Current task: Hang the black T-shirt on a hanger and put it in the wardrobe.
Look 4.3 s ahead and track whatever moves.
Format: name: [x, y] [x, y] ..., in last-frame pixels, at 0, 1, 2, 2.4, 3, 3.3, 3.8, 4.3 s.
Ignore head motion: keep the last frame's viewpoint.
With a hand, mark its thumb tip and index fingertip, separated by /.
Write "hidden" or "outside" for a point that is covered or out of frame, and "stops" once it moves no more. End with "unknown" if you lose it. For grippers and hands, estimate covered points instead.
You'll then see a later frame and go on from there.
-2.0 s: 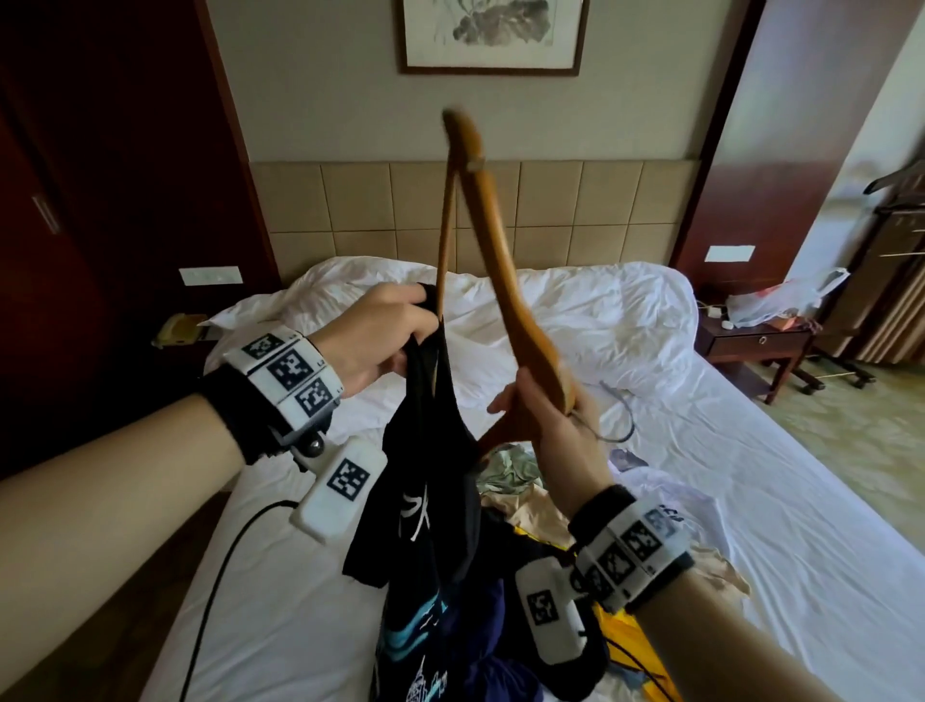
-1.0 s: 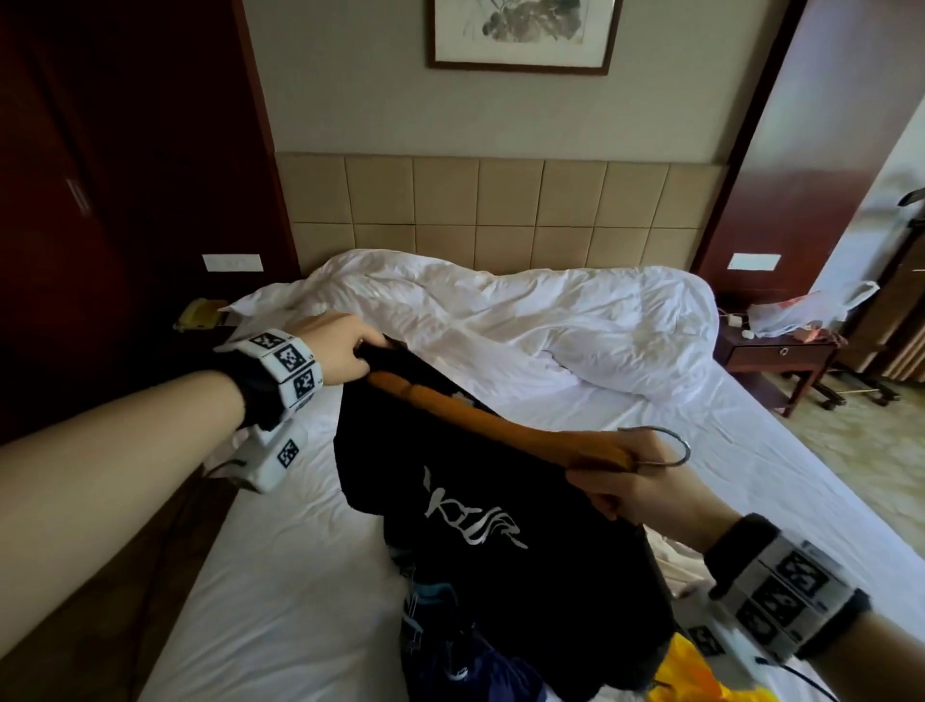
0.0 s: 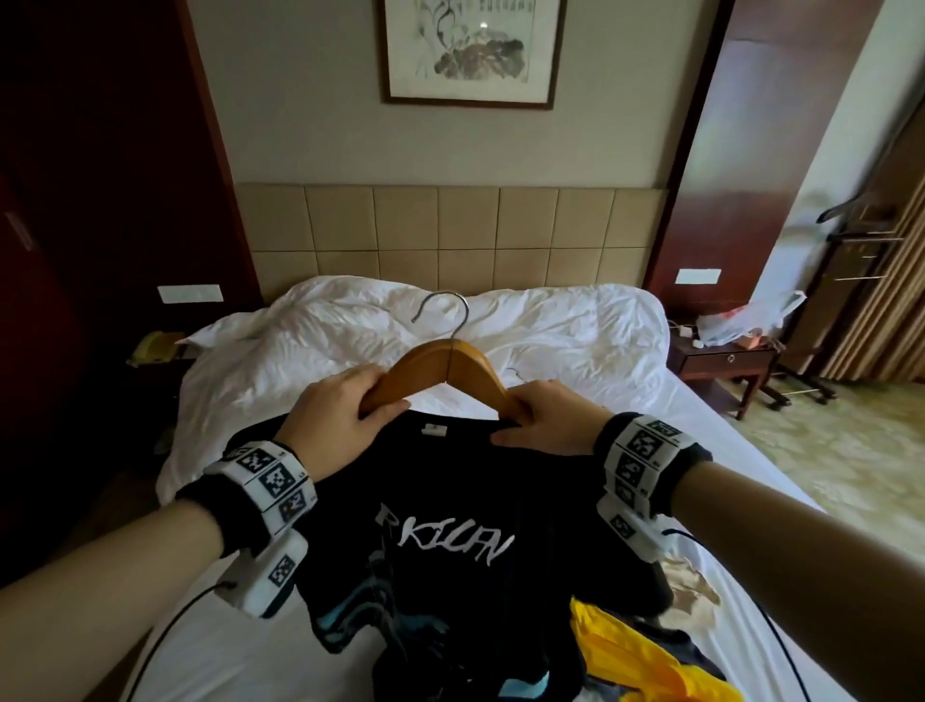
black T-shirt with white and teal print: [462, 550] outside hidden hidden hidden hidden hidden hidden
wooden hanger: [448, 365] outside hidden hidden hidden hidden hidden hidden
left hand: [407, 399]/[389, 394] outside unknown
right hand: [492, 436]/[515, 433] outside unknown

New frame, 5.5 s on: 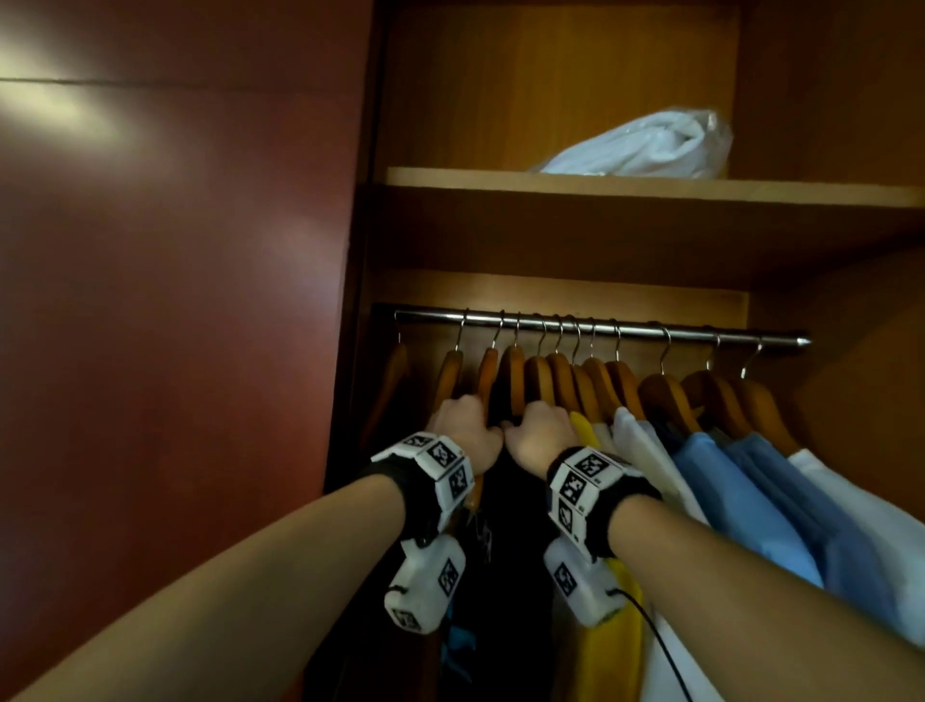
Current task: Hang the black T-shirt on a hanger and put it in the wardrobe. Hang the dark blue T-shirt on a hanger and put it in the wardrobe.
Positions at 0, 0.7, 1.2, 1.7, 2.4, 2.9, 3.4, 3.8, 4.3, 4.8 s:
black T-shirt with white and teal print: [513, 564] outside outside outside hidden hidden hidden hidden hidden hidden
wooden hanger: [513, 376] [489, 384] [489, 384] hidden hidden hidden hidden hidden hidden hidden
wooden hanger: [487, 373] [522, 408] outside hidden hidden hidden hidden hidden hidden hidden
left hand: [492, 422]/[488, 425] [516, 564]/[497, 526] outside/[430, 650] unknown
right hand: [504, 420]/[515, 439] [488, 481]/[486, 475] outside unknown

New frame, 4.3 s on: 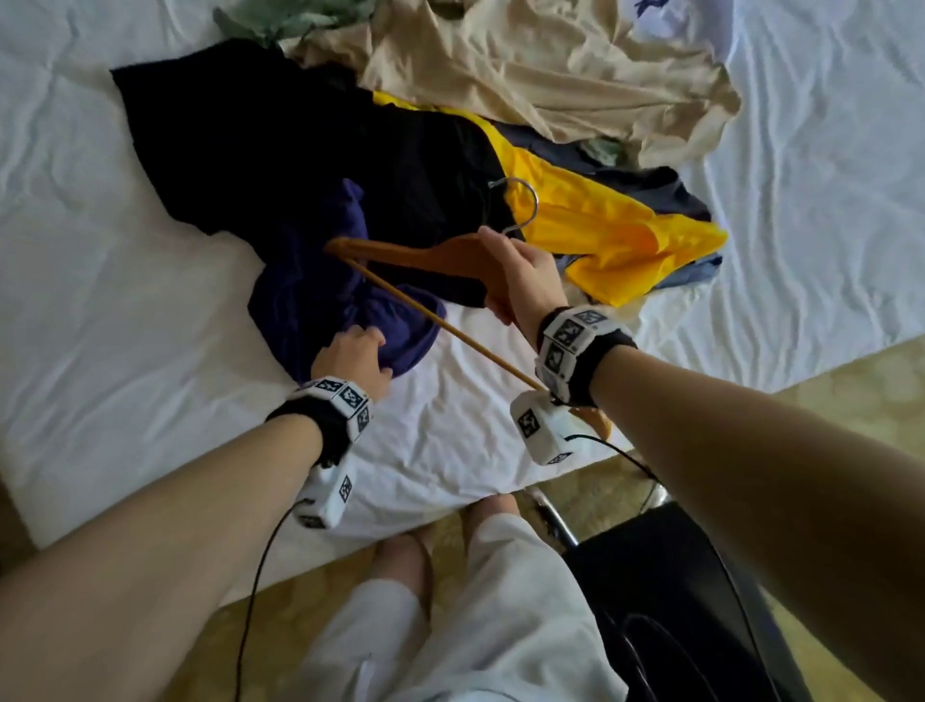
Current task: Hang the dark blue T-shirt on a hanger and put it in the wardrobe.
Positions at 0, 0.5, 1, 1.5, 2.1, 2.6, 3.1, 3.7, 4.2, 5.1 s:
wooden hanger: [470, 261] [450, 313] [316, 182] hidden hidden hidden hidden hidden hidden hidden
dark blue T-shirt: [335, 294] [332, 301] [320, 304] [44, 164] outside hidden hidden outside outside outside
left hand: [390, 369]/[379, 343] [367, 361]/[367, 361] [254, 236]/[277, 224] unknown
right hand: [479, 227]/[477, 262] [457, 291]/[442, 301] [308, 291]/[301, 159] unknown

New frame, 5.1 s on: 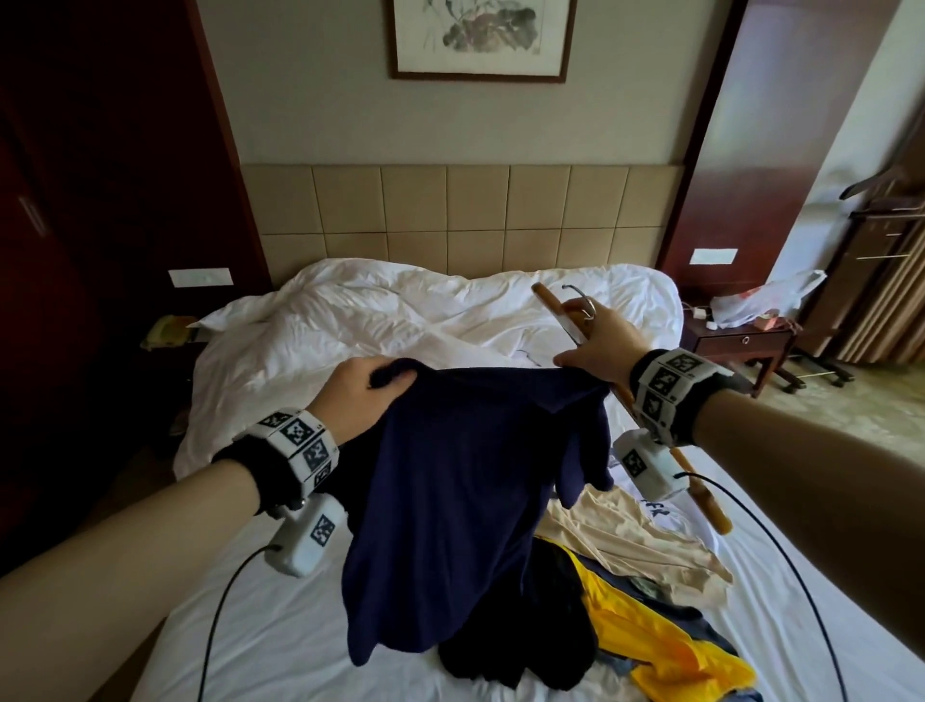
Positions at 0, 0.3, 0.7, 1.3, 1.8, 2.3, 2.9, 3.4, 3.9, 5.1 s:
wooden hanger: [593, 336] [588, 342] [607, 351] [588, 354] [596, 236] [515, 254] [510, 371] [543, 379] [541, 401] [484, 382]
dark blue T-shirt: [455, 492] [474, 498] [485, 523] [489, 489] [421, 487] [412, 471] [454, 479] [458, 492] [471, 497] [469, 547]
left hand: [410, 372]/[418, 377] [417, 388]/[425, 386] [394, 415]/[417, 438] [406, 387]/[424, 368] [409, 393]/[417, 338] [386, 366]/[406, 307] [320, 372]/[323, 357] [320, 350]/[357, 349] [361, 345]/[403, 332] [422, 444]/[352, 469]
right hand: [553, 359]/[564, 310] [558, 360]/[566, 315] [591, 368]/[583, 325] [570, 368]/[567, 339] [579, 254]/[571, 245] [505, 269]/[490, 274] [491, 385]/[509, 399] [525, 398]/[550, 416] [527, 422]/[511, 408] [514, 423]/[540, 409]

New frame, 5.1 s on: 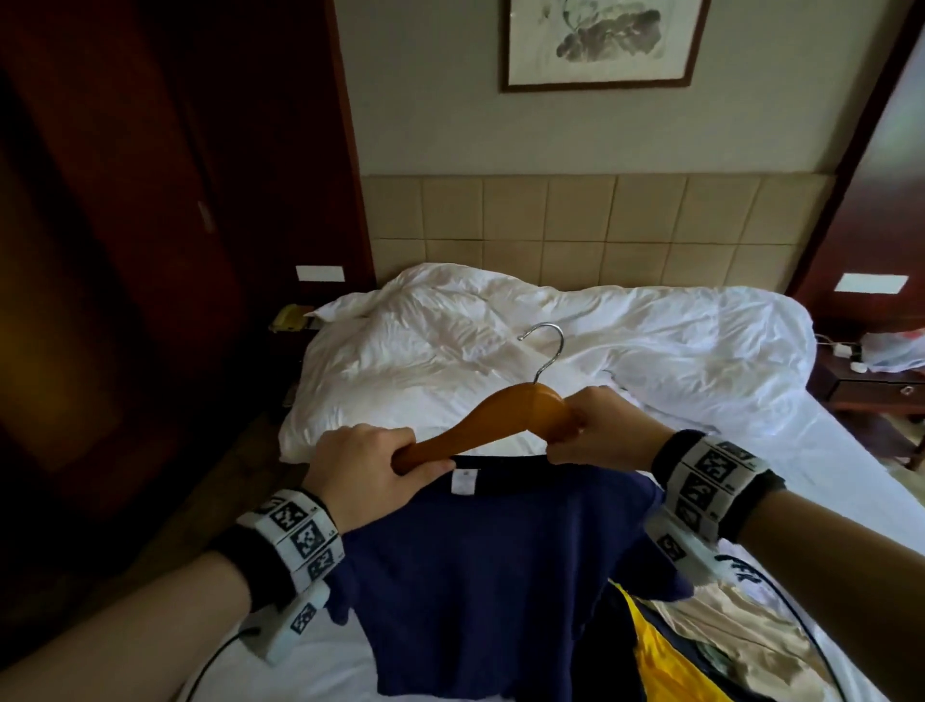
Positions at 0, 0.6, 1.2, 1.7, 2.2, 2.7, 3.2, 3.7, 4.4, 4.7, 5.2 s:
wooden hanger: [523, 411] [250, 464] outside hidden hidden hidden hidden hidden hidden hidden hidden
dark blue T-shirt: [484, 572] [319, 653] outside hidden hidden hidden hidden hidden hidden hidden hidden
left hand: [452, 463]/[386, 475] [216, 516]/[179, 484] outside unknown
right hand: [552, 456]/[579, 446] [296, 504]/[304, 503] outside unknown

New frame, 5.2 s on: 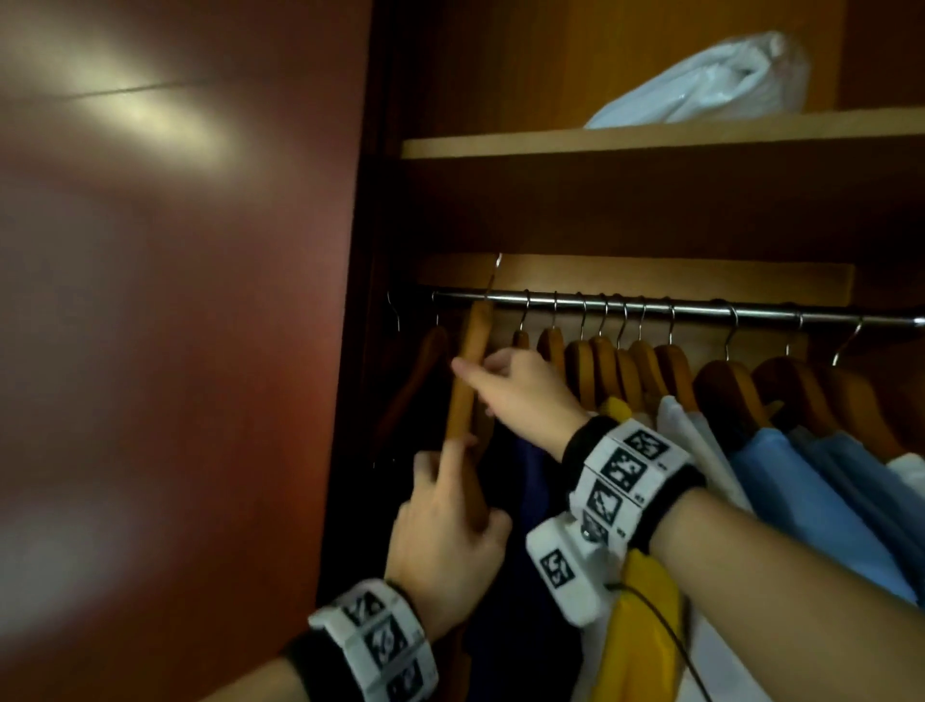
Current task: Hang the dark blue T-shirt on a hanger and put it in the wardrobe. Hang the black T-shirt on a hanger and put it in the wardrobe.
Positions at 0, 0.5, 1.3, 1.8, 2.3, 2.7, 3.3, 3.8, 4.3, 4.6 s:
wide-shouldered wooden hanger: [470, 362] [508, 466] hidden hidden hidden hidden hidden hidden hidden hidden
left hand: [509, 507]/[486, 432] [398, 673]/[393, 569] unknown
right hand: [456, 359]/[467, 376] [446, 569]/[452, 543] unknown

